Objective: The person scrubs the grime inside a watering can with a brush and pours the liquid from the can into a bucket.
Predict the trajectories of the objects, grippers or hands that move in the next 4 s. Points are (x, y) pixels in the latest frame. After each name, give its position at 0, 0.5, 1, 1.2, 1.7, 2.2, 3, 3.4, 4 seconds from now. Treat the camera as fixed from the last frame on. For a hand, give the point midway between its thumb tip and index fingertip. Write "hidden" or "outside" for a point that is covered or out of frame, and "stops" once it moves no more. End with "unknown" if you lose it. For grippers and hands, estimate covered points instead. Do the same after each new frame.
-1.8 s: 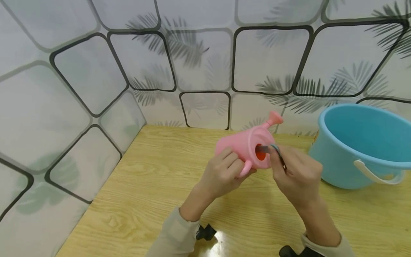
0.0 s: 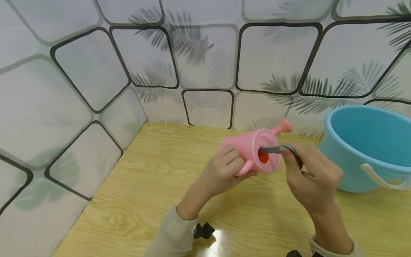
right hand: (283, 148) (273, 152) (273, 156) (271, 153) (272, 153) (280, 152) (273, 152) (272, 153) (277, 153)

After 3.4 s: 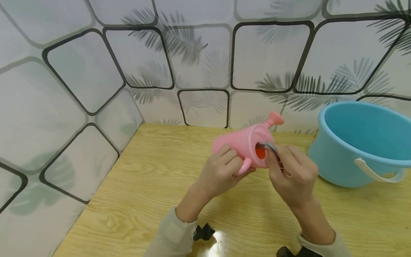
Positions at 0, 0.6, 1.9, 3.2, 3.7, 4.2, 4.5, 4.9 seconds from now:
pink watering can: (246, 144) (248, 147) (252, 148) (252, 147) (257, 154) (255, 152) (253, 148) (250, 147)
blue cleaning brush: (264, 146) (266, 147) hidden (270, 148) (270, 150) (270, 151) (271, 148) (271, 146)
left hand: (246, 168) (248, 172) (249, 173) (250, 174) (253, 177) (252, 175) (250, 173) (247, 170)

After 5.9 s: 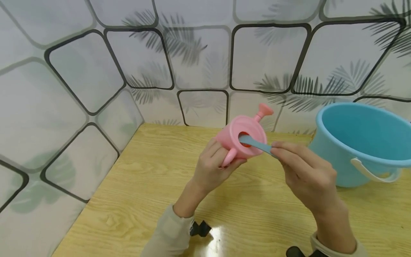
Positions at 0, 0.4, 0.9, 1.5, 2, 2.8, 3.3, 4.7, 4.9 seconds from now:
pink watering can: (241, 136) (240, 136) (243, 141) (242, 144) (238, 141) (241, 142) stops
blue cleaning brush: (259, 145) (260, 144) (259, 146) (261, 158) (266, 152) (266, 149) (260, 150) (262, 152) (267, 150)
right hand: (274, 152) (277, 152) (270, 151) (263, 159) (280, 149) (279, 145) (263, 154) (277, 146) (284, 145)

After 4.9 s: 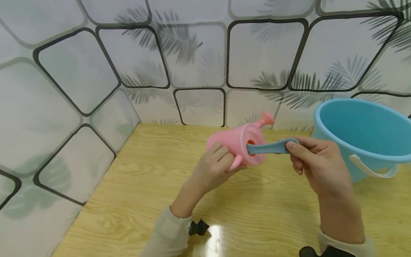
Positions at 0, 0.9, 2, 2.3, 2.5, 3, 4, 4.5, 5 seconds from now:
pink watering can: (238, 143) (241, 145) (242, 146) (243, 147) (245, 149) (244, 147) (241, 145) stops

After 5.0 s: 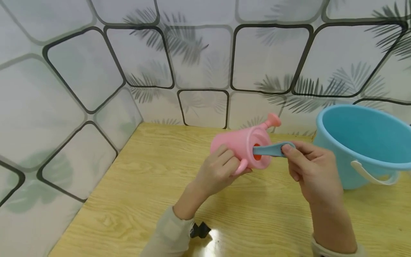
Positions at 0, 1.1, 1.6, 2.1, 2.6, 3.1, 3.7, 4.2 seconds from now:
pink watering can: (241, 146) (235, 139) (234, 139) (233, 139) (230, 139) (228, 137) stops
blue cleaning brush: (266, 151) (260, 149) (260, 149) (262, 149) (262, 149) (265, 148) (267, 146) (273, 143)
left hand: (243, 169) (235, 162) (233, 163) (231, 163) (229, 161) (227, 159) stops
right hand: (280, 146) (269, 156) (271, 157) (275, 156) (278, 155) (285, 154) (292, 149) (300, 142)

